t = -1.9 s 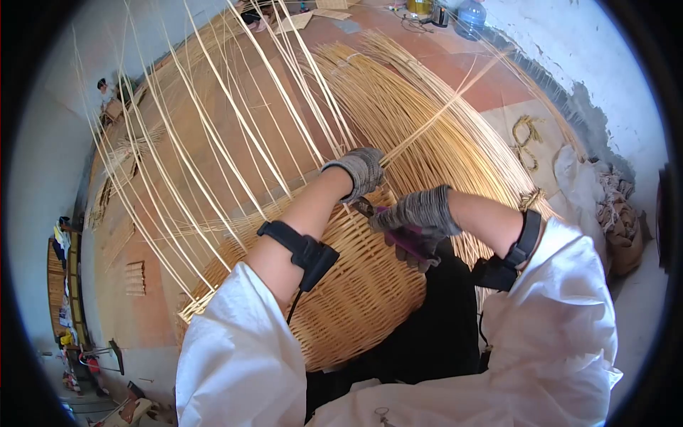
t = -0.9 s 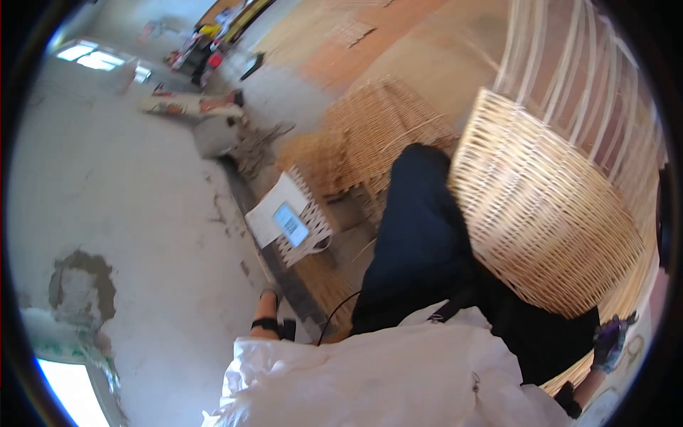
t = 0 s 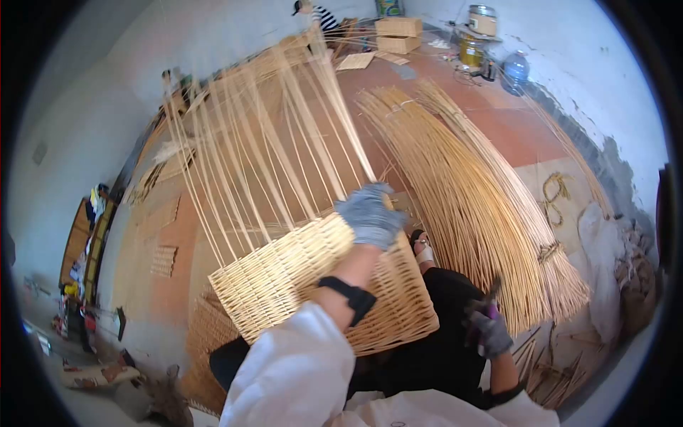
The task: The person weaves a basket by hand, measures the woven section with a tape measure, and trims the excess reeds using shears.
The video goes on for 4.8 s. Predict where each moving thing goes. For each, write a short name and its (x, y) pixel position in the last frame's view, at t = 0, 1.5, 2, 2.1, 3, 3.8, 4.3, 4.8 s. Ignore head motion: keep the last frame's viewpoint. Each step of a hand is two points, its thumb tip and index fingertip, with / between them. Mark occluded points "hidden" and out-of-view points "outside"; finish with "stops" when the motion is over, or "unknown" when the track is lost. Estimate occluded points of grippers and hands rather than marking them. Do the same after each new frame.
woven wicker basket: (315, 278) (306, 297) (296, 283) (296, 283) (315, 290) (315, 282) (321, 282) (324, 283)
purple-handled shears: (487, 310) (501, 313) (495, 317) stops
blue tape measure: hidden hidden (417, 329) (362, 358) (320, 400) (371, 389) stops
left hand: (398, 214)/(385, 194) (194, 271)/(199, 274) (339, 337)/(347, 328) (344, 343)/(352, 333) (249, 240)/(247, 232) (244, 216)/(238, 226) (248, 197)/(235, 207) (285, 213)/(257, 216)
right hand: (474, 315)/(474, 311) (466, 306)/(471, 304) (412, 326)/(419, 315) (350, 356)/(355, 335) (318, 381)/(314, 380) (370, 372)/(366, 368) stops

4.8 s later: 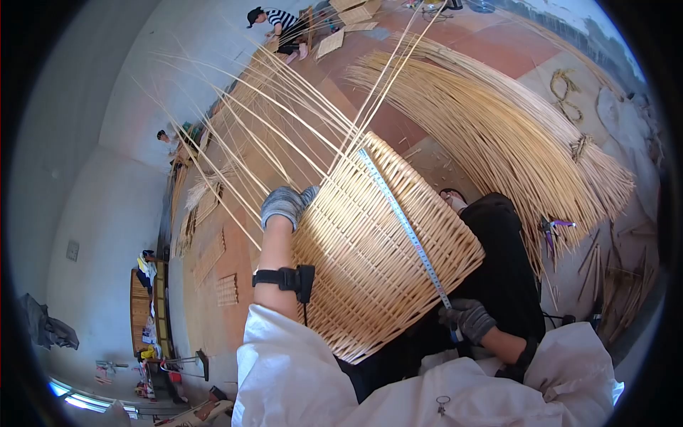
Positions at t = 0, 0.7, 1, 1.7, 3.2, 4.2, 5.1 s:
blue tape measure: (454, 330) (459, 328) (482, 325) (476, 325) (457, 338) (436, 345) (450, 338)
left hand: (317, 189)/(294, 203) (335, 163)/(314, 181) (324, 155)/(315, 158) (337, 161)/(332, 154) (321, 190)/(312, 186) (305, 201)/(303, 198) (320, 190)/(318, 170)
right hand: (446, 313)/(441, 308) (452, 310)/(445, 309) (472, 304)/(463, 304) (459, 299)/(456, 305) (449, 318)/(443, 321) (425, 322)/(421, 324) (440, 313)/(435, 310)

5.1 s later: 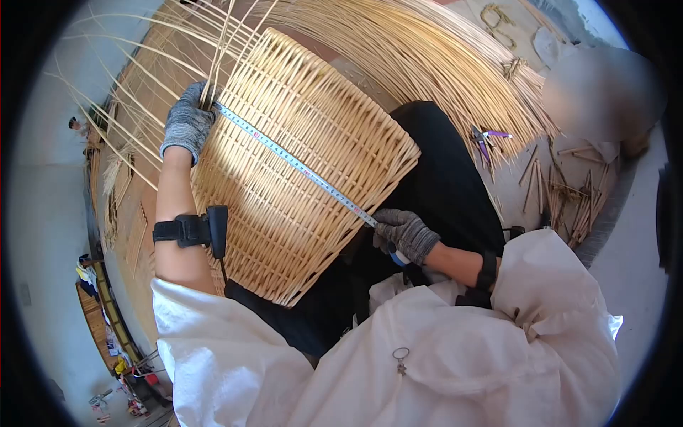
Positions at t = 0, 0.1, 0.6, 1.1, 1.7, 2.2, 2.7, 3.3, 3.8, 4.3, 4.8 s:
woven wicker basket: (297, 171) (298, 171) (292, 165) (297, 159) (300, 165) (274, 159) (255, 154) (274, 143) (283, 147) (294, 155) (299, 162)
blue tape measure: (396, 254) (395, 254) (405, 246) (424, 242) (409, 237) (382, 178) (238, 40) (461, 125) (452, 191) (434, 219) (431, 217)
left hand: (213, 109)/(210, 88) (212, 107)/(210, 88) (213, 94)/(209, 84) (232, 70)/(225, 71) (225, 76)/(223, 74) (219, 85)/(217, 79) (214, 84)/(212, 85) (253, 36)/(245, 41) (243, 29)/(238, 40) (251, 59)/(250, 46) (245, 63)/(244, 52)
right hand: (378, 226)/(371, 224) (378, 226)/(369, 222) (387, 217)/(382, 219) (402, 212)/(397, 217) (395, 208)/(391, 211) (365, 115)/(353, 127) (205, 34)/(193, 31) (413, 76)/(405, 90) (405, 132)/(410, 157) (409, 176)/(406, 186) (421, 188)/(411, 183)

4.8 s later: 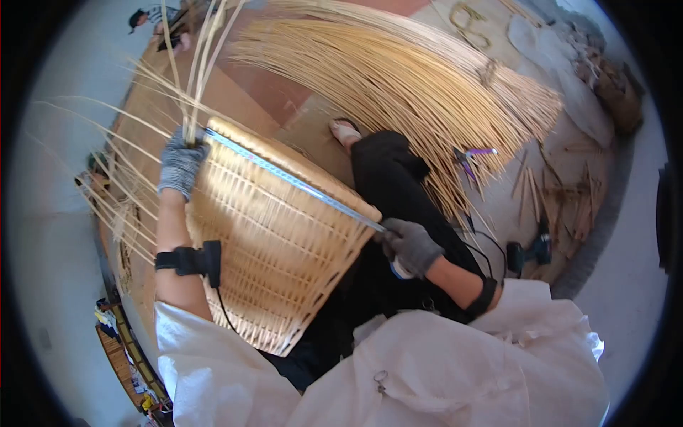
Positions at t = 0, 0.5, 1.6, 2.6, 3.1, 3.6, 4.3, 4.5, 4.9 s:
woven wicker basket: (272, 230) (230, 217) (266, 231) (274, 230) (269, 239) (264, 243) (260, 229) (268, 224) (265, 215)
blue tape measure: (401, 267) (422, 247) (368, 314) (345, 320) (345, 333) (335, 334) (311, 284) (297, 273) (291, 250)
left hand: (206, 144)/(204, 133) (118, 141)/(151, 144) (184, 311)/(199, 292) (209, 291)/(208, 286) (223, 299)/(214, 291) (215, 297)/(206, 291) (201, 258)/(208, 269) (202, 252)/(206, 264) (207, 232)/(202, 248)
right hand: (389, 240)/(378, 236) (406, 220)/(399, 222) (340, 299)/(340, 303) (322, 308)/(322, 311) (322, 323)/(324, 325) (311, 316)/(312, 318) (291, 269)/(293, 274) (277, 254)/(279, 260) (274, 231)/(277, 239)

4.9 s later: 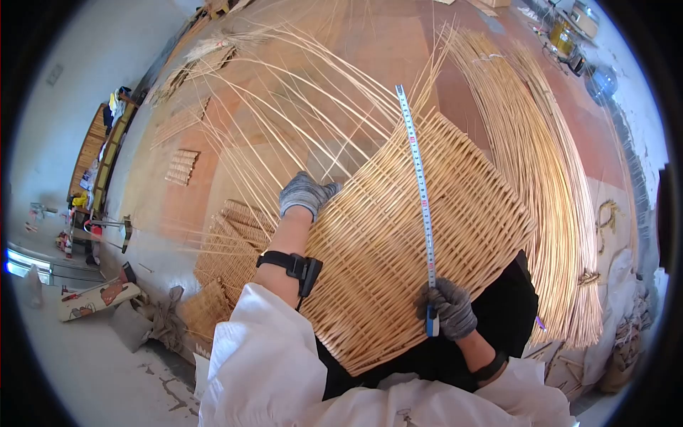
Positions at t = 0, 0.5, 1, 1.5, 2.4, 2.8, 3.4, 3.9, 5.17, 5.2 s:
woven wicker basket: (411, 240) (409, 241) (407, 246) (406, 254) (387, 253) (393, 258) (407, 250) (411, 242) stops
blue tape measure: (432, 321) (432, 323) (452, 353) (430, 377) (421, 383) (408, 388) (444, 336) (439, 339) (459, 356) (458, 357)
left hand: (335, 186)/(306, 188) (302, 179)/(291, 180) (285, 191)/(283, 186) (317, 206)/(316, 205) (286, 206)/(288, 210) (289, 223)/(295, 217) (342, 167)/(328, 167) (352, 162)/(327, 171) (293, 168)/(294, 175) (289, 167)/(296, 175)
right hand: (433, 289)/(424, 294) (433, 290)/(425, 295) (438, 325)/(432, 331) (424, 351)/(418, 347) (406, 358)/(402, 360) (398, 362)/(393, 359) (439, 304)/(437, 306) (435, 306)/(433, 309) (441, 329)/(436, 331) (440, 332)/(436, 334)

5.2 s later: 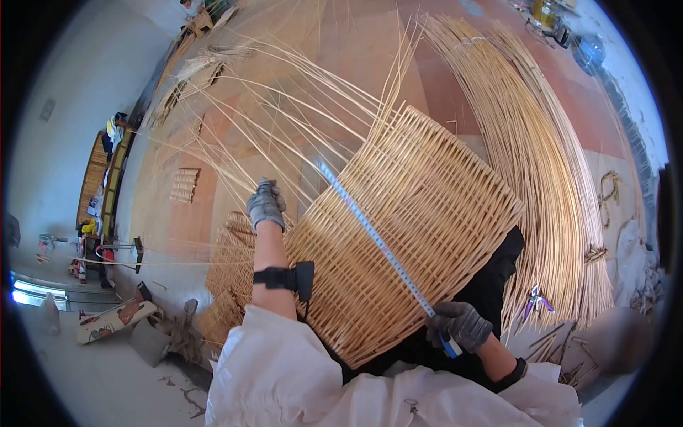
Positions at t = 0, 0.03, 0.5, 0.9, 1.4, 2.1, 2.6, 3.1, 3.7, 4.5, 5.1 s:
blue tape measure: (450, 346) (450, 347) (443, 356) (433, 363) (440, 292) (439, 297) (439, 298) (467, 322) (461, 305) (478, 315) (484, 308)
left hand: (278, 178)/(282, 184) (274, 178)/(283, 184) (306, 205)/(302, 199) (309, 203)/(304, 201) (340, 163)/(329, 158) (352, 148)/(338, 145) (304, 160)/(297, 165) (333, 168)/(324, 169) (345, 168)/(322, 153) (329, 137)/(329, 143) (352, 153)/(332, 164)
right hand: (431, 319)/(427, 321) (430, 323)/(426, 324) (428, 330)/(424, 334) (421, 336)/(415, 337) (440, 260)/(435, 265) (440, 261)/(434, 268) (442, 261)/(437, 269) (455, 287)/(448, 291) (455, 271)/(450, 273) (464, 283)/(457, 286) (477, 274)/(470, 277)

